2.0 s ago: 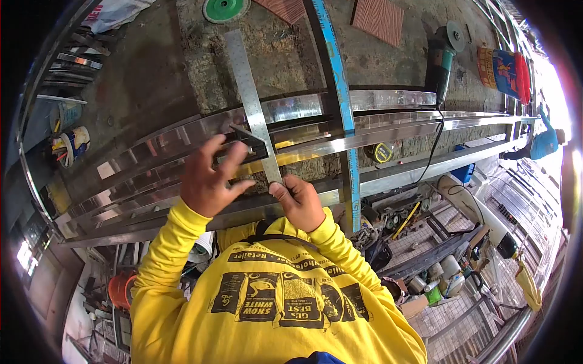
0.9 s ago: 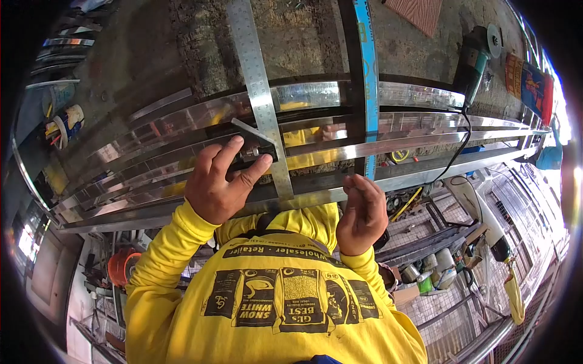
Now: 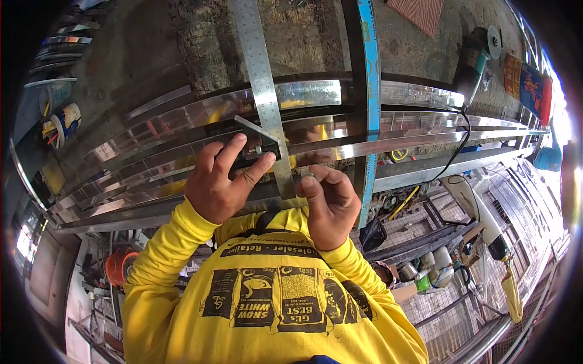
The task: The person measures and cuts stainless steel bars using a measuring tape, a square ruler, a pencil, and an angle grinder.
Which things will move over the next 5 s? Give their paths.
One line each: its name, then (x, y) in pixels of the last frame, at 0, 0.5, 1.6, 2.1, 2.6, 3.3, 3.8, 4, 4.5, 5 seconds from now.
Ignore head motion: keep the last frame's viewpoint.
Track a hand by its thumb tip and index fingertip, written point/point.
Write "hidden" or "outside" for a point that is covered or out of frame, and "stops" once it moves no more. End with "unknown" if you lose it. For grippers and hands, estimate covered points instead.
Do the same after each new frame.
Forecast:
small metal marking blade: (307, 176) (294, 168) (289, 154) hidden hidden hidden hidden hidden hidden hidden
left hand: (246, 169)/(272, 158) (245, 169)/(271, 158) (244, 170)/(271, 159) (246, 171)/(272, 158) (252, 172)/(270, 157) (254, 178)/(265, 161) (253, 175)/(265, 160) (248, 176)/(256, 155) (225, 189)/(195, 168) (242, 163)/(269, 150)
right hand: (306, 182)/(312, 171) (295, 178)/(301, 169) (285, 168)/(292, 155) (285, 173)/(293, 162) (283, 167)/(291, 160) (303, 197)/(291, 160) (317, 201)/(306, 208) (279, 195)/(282, 194) (281, 193)/(286, 195) (283, 190)/(294, 194)

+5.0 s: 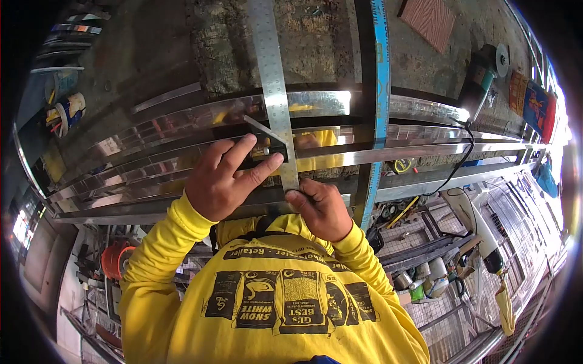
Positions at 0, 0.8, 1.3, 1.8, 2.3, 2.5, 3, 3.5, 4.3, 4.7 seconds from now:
small metal marking blade: hidden hidden (324, 199) (325, 199) (307, 175) (305, 172) (299, 169) (299, 167) (300, 167) (309, 177)
right hand: (289, 197)/(299, 202) (353, 194)/(346, 176) (337, 199)/(329, 189) (333, 199)/(325, 191) (306, 185)/(312, 176) (305, 185)/(314, 174) (297, 188)/(303, 176) (296, 182)/(303, 174) (297, 183)/(303, 175) (307, 187)/(315, 180)

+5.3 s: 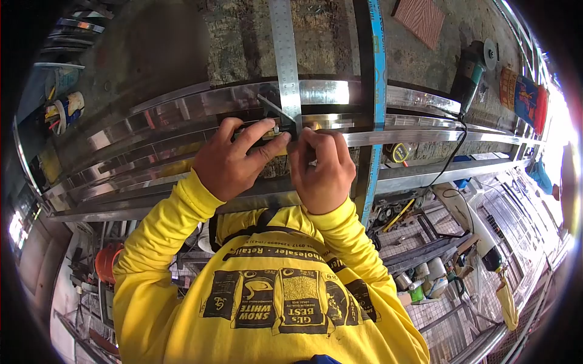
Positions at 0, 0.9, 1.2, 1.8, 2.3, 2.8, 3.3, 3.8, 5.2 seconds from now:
steel combination square with black head: (290, 93) (277, 104) (279, 111) (476, 126) (414, 25) stops
green and black angle grinder: (473, 73) (473, 73) (473, 73) (473, 73) (473, 73) (475, 73) (456, 265) (375, 308) (347, 213)
long stainless steel square tube: (344, 139) (344, 139) (344, 139) (325, 117) (322, 109) (322, 109) (322, 109) (322, 109) (308, 122)
left hand: (264, 155)/(286, 139) (265, 160)/(276, 139) (265, 159)/(274, 137) (239, 164)/(202, 153) (232, 181)/(204, 163) (246, 220)/(242, 214) (398, 280)/(430, 254) (319, 316)/(343, 291) (241, 155)/(240, 143)
right hand: (299, 144)/(306, 135) (322, 205)/(318, 192) (292, 167)/(284, 175) (433, 166)/(412, 173) (431, 39)/(434, 39) (473, 71)/(470, 76) (436, 272)/(456, 261) (379, 326)/(388, 297) (372, 214)/(358, 186)

